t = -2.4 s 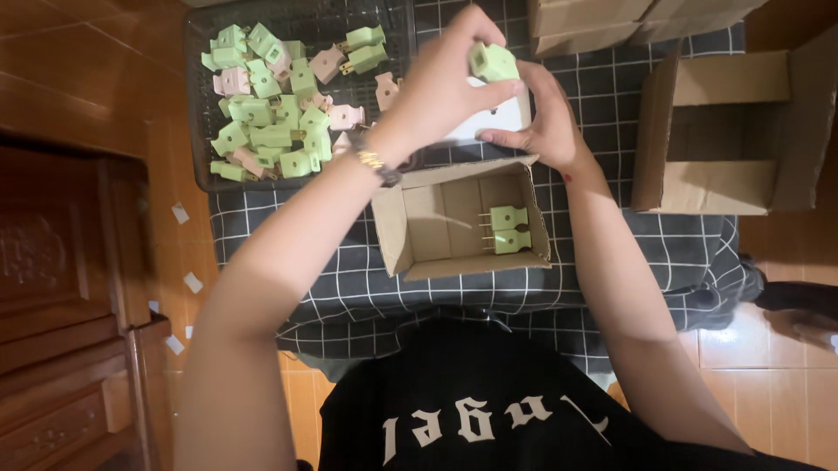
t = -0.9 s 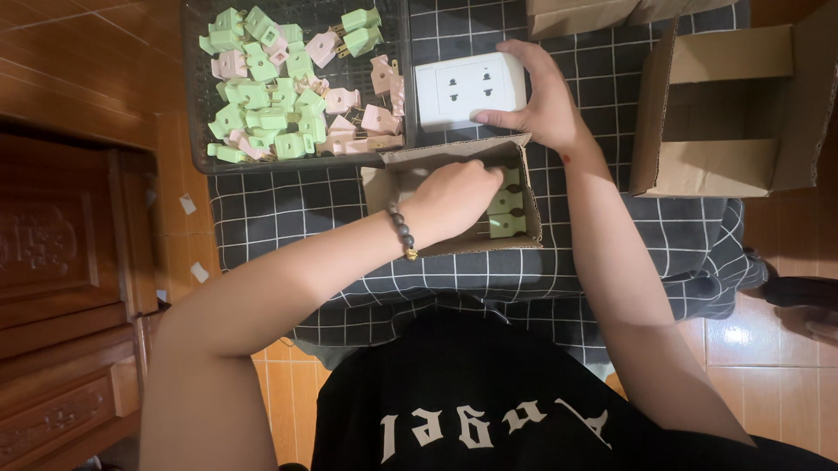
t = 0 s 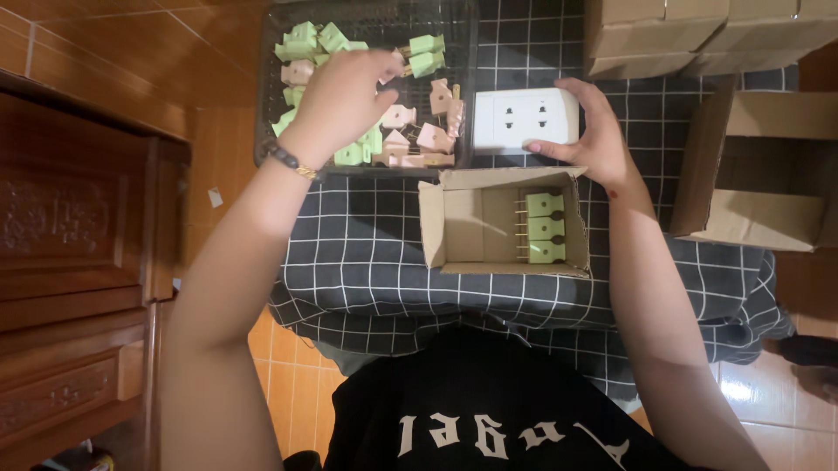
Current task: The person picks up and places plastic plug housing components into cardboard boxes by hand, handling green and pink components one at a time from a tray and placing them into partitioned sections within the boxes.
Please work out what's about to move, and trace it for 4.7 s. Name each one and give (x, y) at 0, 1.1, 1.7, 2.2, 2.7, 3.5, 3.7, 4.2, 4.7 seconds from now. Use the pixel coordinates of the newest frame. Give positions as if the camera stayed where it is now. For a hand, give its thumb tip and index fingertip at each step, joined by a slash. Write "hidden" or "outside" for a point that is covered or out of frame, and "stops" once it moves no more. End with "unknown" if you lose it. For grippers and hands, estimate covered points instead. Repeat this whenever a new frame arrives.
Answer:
green plastic plug: (426, 63) (457, 15) (573, 167) (575, 158) (565, 141) (563, 154) (561, 139) (563, 145) (559, 134)
left hand: (398, 90)/(405, 80) (452, 47)/(447, 10) (533, 208)/(546, 133) (530, 200)/(535, 114) (541, 159)/(538, 95) (562, 201)/(568, 133) (541, 193)/(536, 103) (533, 183)/(524, 107) (546, 153)/(549, 88)
right hand: (532, 147)/(557, 85) (539, 159)/(560, 92) (584, 194)/(607, 141) (582, 194)/(604, 126) (588, 174)/(604, 122) (564, 147)/(563, 97) (579, 169)/(586, 104) (587, 193)/(601, 133) (547, 191)/(590, 126)

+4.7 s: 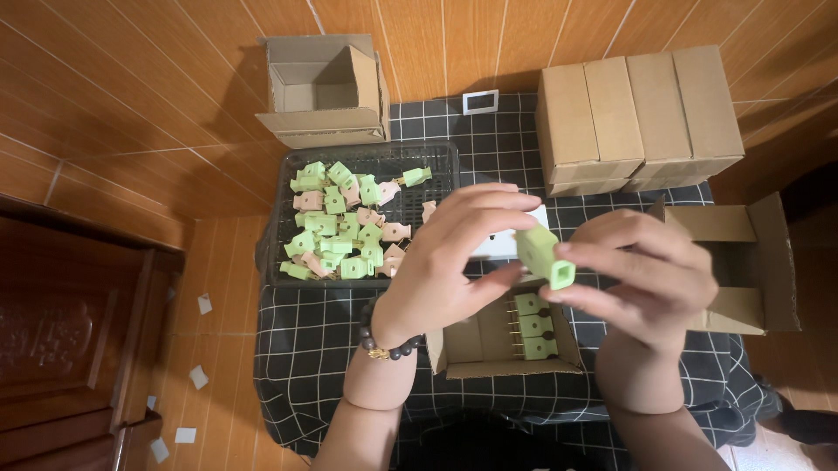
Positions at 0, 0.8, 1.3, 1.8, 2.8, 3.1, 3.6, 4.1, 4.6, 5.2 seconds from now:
left hand: (534, 266)/(531, 224) (530, 304)/(533, 252) (524, 271)/(522, 218) (516, 262)/(516, 213) (519, 258)/(526, 215) (521, 264)/(518, 209) (512, 264)/(517, 223) (521, 264)/(531, 229) (513, 259)/(529, 243) (521, 277)/(521, 226)
right hand: (540, 295)/(564, 248) (582, 241)/(563, 283) (586, 246)/(560, 292) (574, 250)/(560, 285) (570, 256)/(558, 284) (583, 242)/(565, 282) (584, 247)/(563, 296) (592, 248)/(565, 291) (594, 258)/(562, 274) (578, 245)/(560, 285)

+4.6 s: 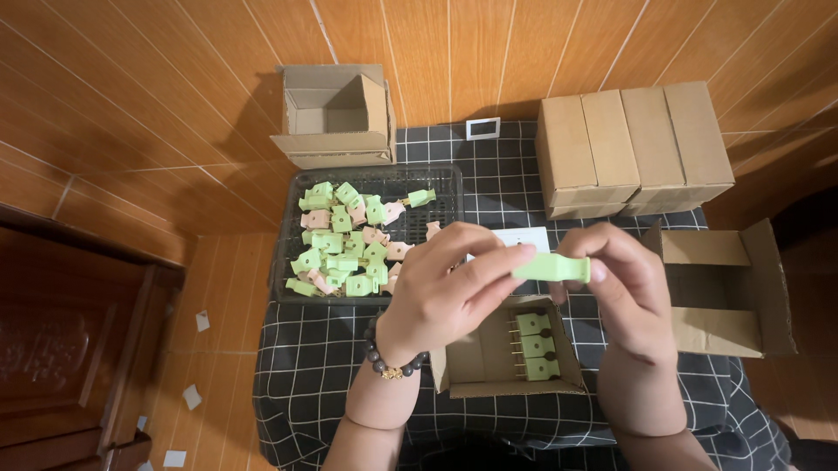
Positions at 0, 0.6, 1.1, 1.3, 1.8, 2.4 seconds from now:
green plastic plug: (550, 268) (536, 263) (540, 268) (534, 261) (504, 277) (484, 228)
left hand: (517, 269)/(532, 252) (524, 286)/(525, 237) (541, 286)/(548, 243) (536, 284)/(537, 242) (511, 299)/(507, 250) (488, 240)/(485, 228)
right hand: (592, 269)/(563, 284) (577, 256)/(561, 295) (557, 280)/(556, 307) (554, 283)/(558, 302) (540, 233)/(549, 211) (508, 264)/(524, 208)

